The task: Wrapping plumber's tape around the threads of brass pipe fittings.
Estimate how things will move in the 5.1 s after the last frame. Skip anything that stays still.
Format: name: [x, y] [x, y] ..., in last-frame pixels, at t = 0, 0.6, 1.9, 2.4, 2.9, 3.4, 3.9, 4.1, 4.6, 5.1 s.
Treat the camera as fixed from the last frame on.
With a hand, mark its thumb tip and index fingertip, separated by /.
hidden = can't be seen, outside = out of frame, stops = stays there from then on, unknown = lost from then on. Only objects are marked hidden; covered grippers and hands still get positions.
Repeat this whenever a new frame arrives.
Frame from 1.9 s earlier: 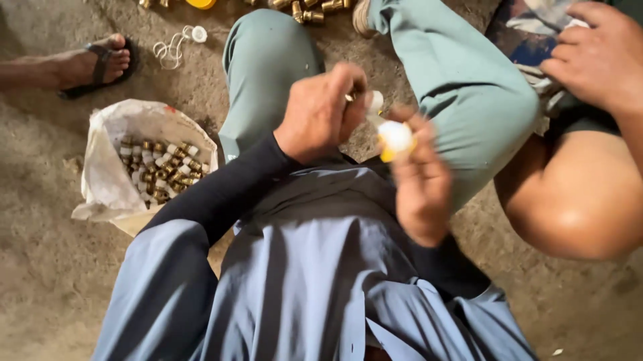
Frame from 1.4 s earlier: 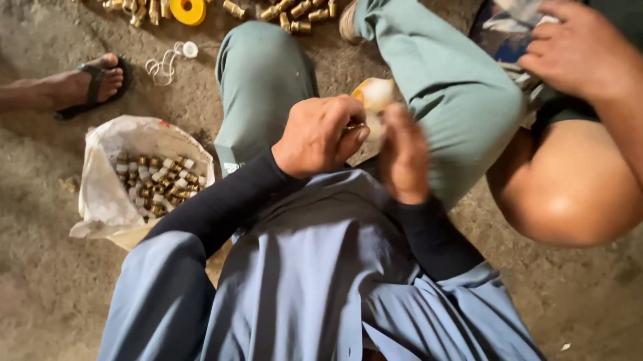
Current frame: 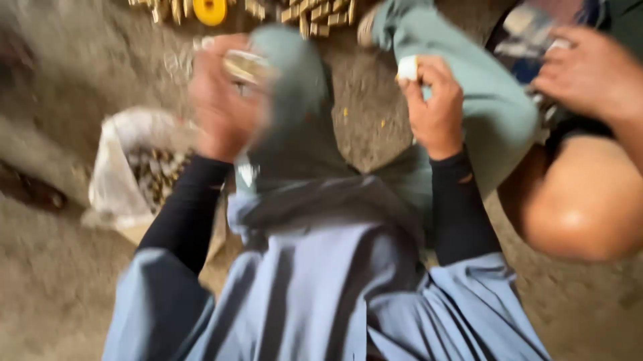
white tape roll with yellow core: [408, 69] [384, 54] [410, 103] [406, 137] [426, 104] [406, 96] [389, 89] [385, 82] [409, 51] [368, 29]
brass pipe fitting: [315, 33] [315, 33] [413, 71] [404, 79] [385, 103] [383, 105] [372, 102] [368, 104] [220, 34] hidden
left hand: [267, 85]/[253, 64] [278, 70]/[277, 62] [405, 98]/[415, 62] [397, 101]/[397, 68] [392, 99]/[390, 82] [387, 107]/[380, 92] [377, 113]/[371, 81] [371, 127]/[384, 88] [220, 61]/[215, 46] [262, 26]/[259, 7]
right hand: [408, 70]/[411, 66] [382, 61]/[386, 54] [408, 111]/[403, 105] [409, 143]/[395, 134] [430, 117]/[410, 94] [401, 125]/[390, 124] [387, 114]/[383, 95] [388, 94]/[388, 84] [407, 57]/[411, 55] [369, 36]/[371, 29]

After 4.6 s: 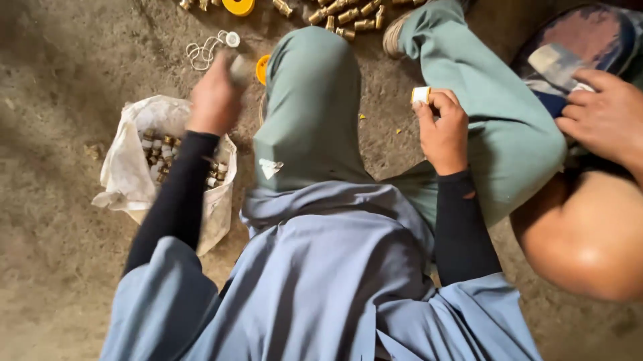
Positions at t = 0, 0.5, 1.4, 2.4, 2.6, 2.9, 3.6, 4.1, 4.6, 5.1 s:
white tape roll with yellow core: [421, 96] [382, 68] [405, 60] [416, 133] [427, 137] [409, 148] [442, 119] [408, 115] [415, 152] [409, 138]
brass pipe fitting: [283, 7] [283, 7] outside [393, 104] [407, 141] [396, 108] [398, 141] [403, 135] [397, 114] [392, 106]
left hand: [236, 90]/[232, 76] [278, 47]/[276, 29] [264, 10]/outside [394, 113]/[403, 85] [404, 148]/[420, 124] [402, 121]/[407, 100] [410, 146]/[405, 125] [407, 129]/[403, 114] [400, 115]/[395, 101] [399, 107]/[391, 92]
right hand: [418, 102]/[423, 99] [382, 75]/[385, 69] [401, 75]/[392, 72] [407, 146]/[410, 138] [412, 145]/[417, 136] [407, 156]/[404, 145] [436, 144]/[429, 125] [411, 145]/[400, 131] [420, 154]/[407, 137] [425, 140]/[407, 133]

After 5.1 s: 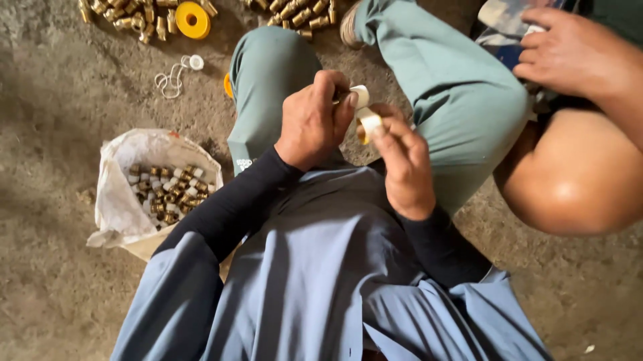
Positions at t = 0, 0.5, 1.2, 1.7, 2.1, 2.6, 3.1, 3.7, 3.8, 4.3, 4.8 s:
white tape roll with yellow core: [370, 126] [373, 96] [402, 29] [357, 75] [342, 95] [344, 88] [353, 94] [376, 152] [387, 124] [349, 117] [363, 146]
brass pipe fitting: [349, 98] [359, 110] [318, 135] hidden hidden hidden hidden hidden hidden hidden hidden
brass pipe fitting: [274, 20] [274, 20] [274, 20] [274, 20] [274, 20] [234, 37] [293, 101] [337, 110] [347, 146] [342, 141] [328, 104]
left hand: [356, 99]/[346, 85] [363, 117]/[356, 90] [316, 121]/[319, 110] [159, 179]/[154, 176] [259, 49]/[259, 36] [246, 61]/[243, 52] [298, 115]/[300, 69] [345, 126]/[343, 95] [351, 151]/[352, 120] [349, 135]/[340, 117] [342, 109]/[332, 97]
right hand: [384, 125]/[367, 122] [373, 115]/[371, 95] [398, 34]/[398, 32] [355, 80]/[360, 77] [344, 100]/[345, 95] [346, 92]/[346, 89] [348, 111]/[346, 102] [374, 156]/[363, 153] [392, 134]/[375, 126] [372, 147]/[361, 145] [360, 155]/[345, 143]

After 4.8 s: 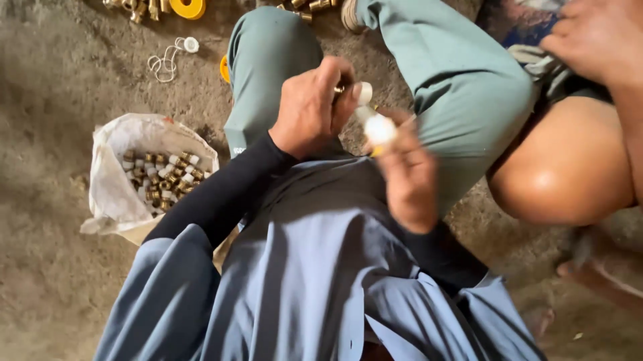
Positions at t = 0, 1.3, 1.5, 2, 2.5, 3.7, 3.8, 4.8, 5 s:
white tape roll with yellow core: [380, 132] [374, 88] [392, 54] [359, 49] [341, 25] [373, 43] [374, 57] [349, 89] [380, 88]
brass pipe fitting: [352, 92] [361, 119] [390, 171] hidden hidden hidden hidden hidden hidden
brass pipe fitting: [279, 10] [279, 10] [279, 10] [279, 10] hidden [361, 67] [355, 63] [330, 48] [337, 58]
left hand: [359, 97]/[349, 85] [362, 132]/[370, 99] [371, 165]/[387, 138] [165, 158]/[165, 149] outside [363, 91]/[378, 44] [357, 79]/[363, 44] [337, 59]/[339, 38] [339, 69]/[341, 36]
right hand: [377, 142]/[361, 131] [376, 101]/[377, 93] [382, 74]/[387, 71] [359, 53]/[365, 52] [346, 33]/[344, 22] [374, 72]/[374, 55] [359, 83]/[358, 74] [349, 98]/[348, 93] [384, 90]/[367, 85]

